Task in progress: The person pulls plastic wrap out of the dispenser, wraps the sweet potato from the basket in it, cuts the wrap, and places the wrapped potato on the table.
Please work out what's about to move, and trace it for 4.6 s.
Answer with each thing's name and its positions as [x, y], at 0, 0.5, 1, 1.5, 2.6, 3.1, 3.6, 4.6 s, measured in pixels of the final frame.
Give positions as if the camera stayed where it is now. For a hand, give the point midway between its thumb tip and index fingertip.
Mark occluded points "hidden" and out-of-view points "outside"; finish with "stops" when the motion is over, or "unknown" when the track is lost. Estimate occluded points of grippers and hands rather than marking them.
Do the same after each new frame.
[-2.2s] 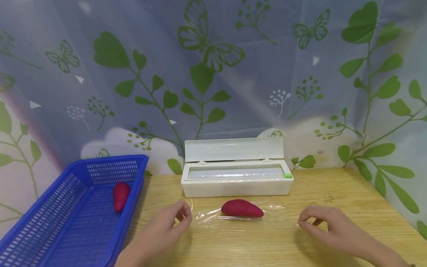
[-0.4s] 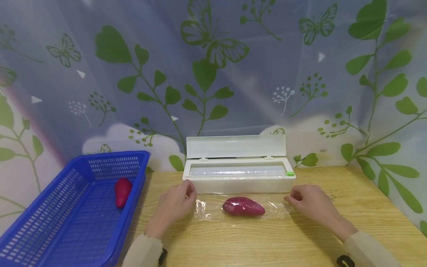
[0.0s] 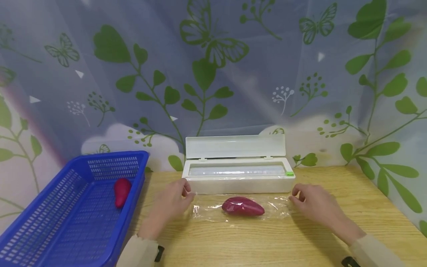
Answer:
left hand: [195, 191] [232, 196] [236, 199] [238, 206] [233, 200] [230, 195] [233, 201] [233, 191]
right hand: [287, 196] [265, 199] [248, 202] [246, 208] [247, 207] [249, 201] [251, 202] [276, 175]

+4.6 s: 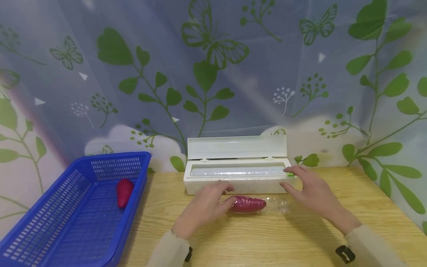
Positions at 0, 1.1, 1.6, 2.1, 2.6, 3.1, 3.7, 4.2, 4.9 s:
green slide cutter: [291, 174] [291, 174] [291, 174] [291, 174] [291, 174] [291, 174] [289, 175] [287, 175] [278, 175]
left hand: [234, 192] [272, 169] [283, 170] [279, 171] [278, 171] [283, 171] [285, 173] [281, 172] [274, 172]

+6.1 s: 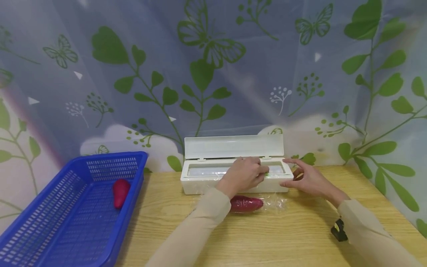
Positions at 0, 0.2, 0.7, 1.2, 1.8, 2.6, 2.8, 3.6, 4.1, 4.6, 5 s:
green slide cutter: [265, 174] [260, 175] [250, 174] [243, 175] [238, 175] [238, 175] [238, 175] [223, 175] [215, 175] stops
left hand: [261, 172] [257, 172] [247, 172] [241, 172] [237, 172] [237, 173] [236, 172] [223, 173] [216, 173] stops

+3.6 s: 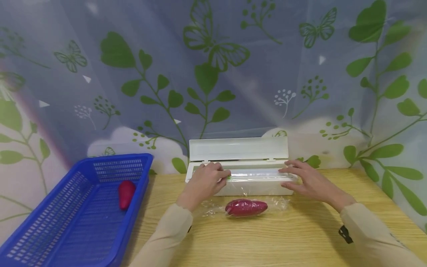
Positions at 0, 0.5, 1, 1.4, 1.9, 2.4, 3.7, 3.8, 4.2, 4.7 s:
green slide cutter: [228, 177] [220, 177] [220, 177] [218, 177] [218, 177] [217, 177] [195, 178] [194, 178] [193, 178] [189, 178]
left hand: [227, 175] [220, 175] [222, 175] [221, 175] [221, 175] [220, 175] [200, 176] [200, 176] [199, 176] [195, 176]

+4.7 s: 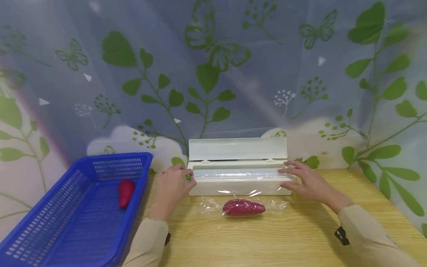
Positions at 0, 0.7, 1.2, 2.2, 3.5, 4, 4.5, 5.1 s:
purple-red sweet potato: [244, 208] [244, 211] [245, 209] [249, 216] [253, 223] stops
clear plastic wrap sheet: [244, 205] [245, 203] [245, 204] [249, 210] [254, 219] stops
left hand: [195, 175] [234, 204] [241, 211] [243, 212] [244, 219] [248, 219] [248, 216] [247, 215]
right hand: [278, 176] [280, 177] [282, 181] [279, 185] [278, 202] [277, 199] [283, 221] [253, 215]

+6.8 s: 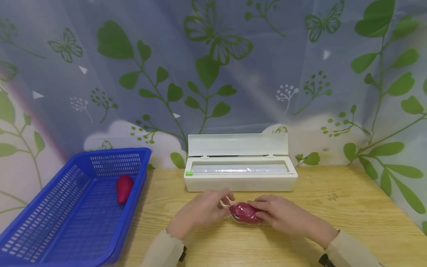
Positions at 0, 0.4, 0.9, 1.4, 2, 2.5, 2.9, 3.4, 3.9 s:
purple-red sweet potato: [247, 213] [248, 213] [245, 211] [245, 203] [245, 200] [247, 198] [250, 198] [257, 200] [260, 208]
clear plastic wrap sheet: [245, 212] [246, 213] [245, 211] [245, 203] [245, 200] [247, 198] [250, 198] [257, 200] [260, 208]
left hand: [232, 204] [224, 201] [234, 199] [236, 191] [240, 193] [241, 189] [244, 191] [244, 197] [246, 201]
right hand: [250, 205] [250, 211] [247, 210] [250, 200] [259, 184] [255, 190] [249, 194] [256, 193] [257, 206]

